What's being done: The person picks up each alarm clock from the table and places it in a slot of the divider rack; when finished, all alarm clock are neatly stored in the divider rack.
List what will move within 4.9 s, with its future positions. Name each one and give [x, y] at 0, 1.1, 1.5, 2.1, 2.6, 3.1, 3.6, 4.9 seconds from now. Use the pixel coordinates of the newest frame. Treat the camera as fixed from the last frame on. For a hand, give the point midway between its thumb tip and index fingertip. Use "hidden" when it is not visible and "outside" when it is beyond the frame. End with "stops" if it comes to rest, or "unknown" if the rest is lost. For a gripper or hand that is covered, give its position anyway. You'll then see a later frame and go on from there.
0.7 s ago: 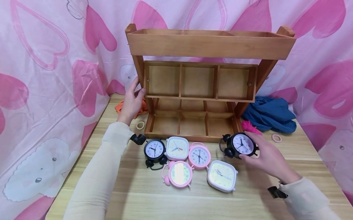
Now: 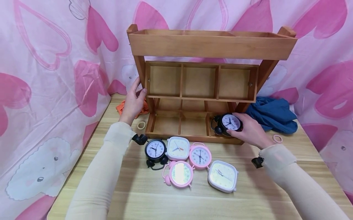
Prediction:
white square alarm clock: [223, 176] [223, 176] [223, 176] [222, 175] [222, 176] [226, 164] [214, 135] [194, 126]
right hand: [232, 123] [230, 129] [237, 139] [223, 175] [221, 179] [226, 167] [215, 138] [195, 127]

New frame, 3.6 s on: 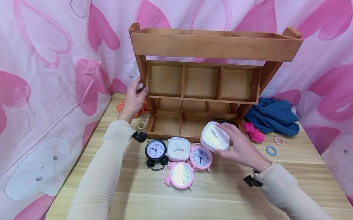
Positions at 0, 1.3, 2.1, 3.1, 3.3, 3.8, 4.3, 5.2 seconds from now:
white square alarm clock: [215, 137] [196, 127] stops
small pink round alarm clock: [201, 158] [201, 158] [201, 158] [201, 158] [201, 158] [201, 158] [206, 152] [168, 124]
right hand: [216, 139] [196, 127] [209, 154] [202, 161] [202, 161] [197, 160] [202, 154] [164, 124]

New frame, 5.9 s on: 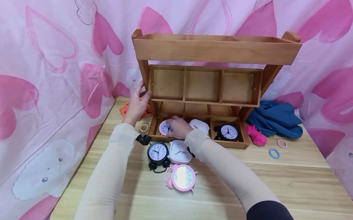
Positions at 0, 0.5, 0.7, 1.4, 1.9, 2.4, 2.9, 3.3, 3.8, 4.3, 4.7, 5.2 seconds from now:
pink twin-bell alarm clock: [183, 178] [183, 178] [183, 178] [183, 178] [183, 178] [184, 180] [213, 135] [241, 100] [242, 89] stops
right hand: [165, 130] [174, 131] [183, 136] [181, 180] [179, 178] [180, 179] [214, 138] [240, 102] [242, 89] [241, 91] [241, 97] [236, 104]

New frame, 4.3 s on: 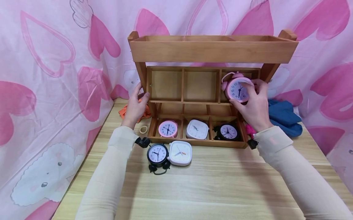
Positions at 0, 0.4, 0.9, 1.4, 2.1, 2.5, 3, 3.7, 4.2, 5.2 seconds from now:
white square alarm clock: [180, 153] [180, 153] [180, 153] [180, 153] [180, 154] [180, 156] [181, 156] [200, 104] [205, 84] [202, 89]
right hand: [239, 91] [239, 97] [234, 103] [202, 141] [179, 157] [177, 158] [178, 158] [199, 108] [203, 87] [188, 117]

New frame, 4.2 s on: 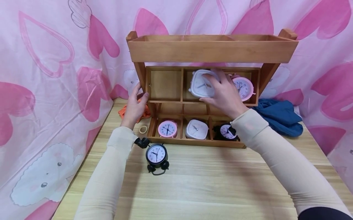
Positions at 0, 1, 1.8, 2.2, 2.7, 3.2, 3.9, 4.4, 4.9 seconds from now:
black twin-bell alarm clock: [157, 155] [157, 155] [156, 155] [156, 155] [164, 154] [175, 116] [162, 84] stops
right hand: [203, 87] [187, 118] [158, 156] [152, 157] [162, 156] [172, 120] [159, 87] [159, 83] [159, 91]

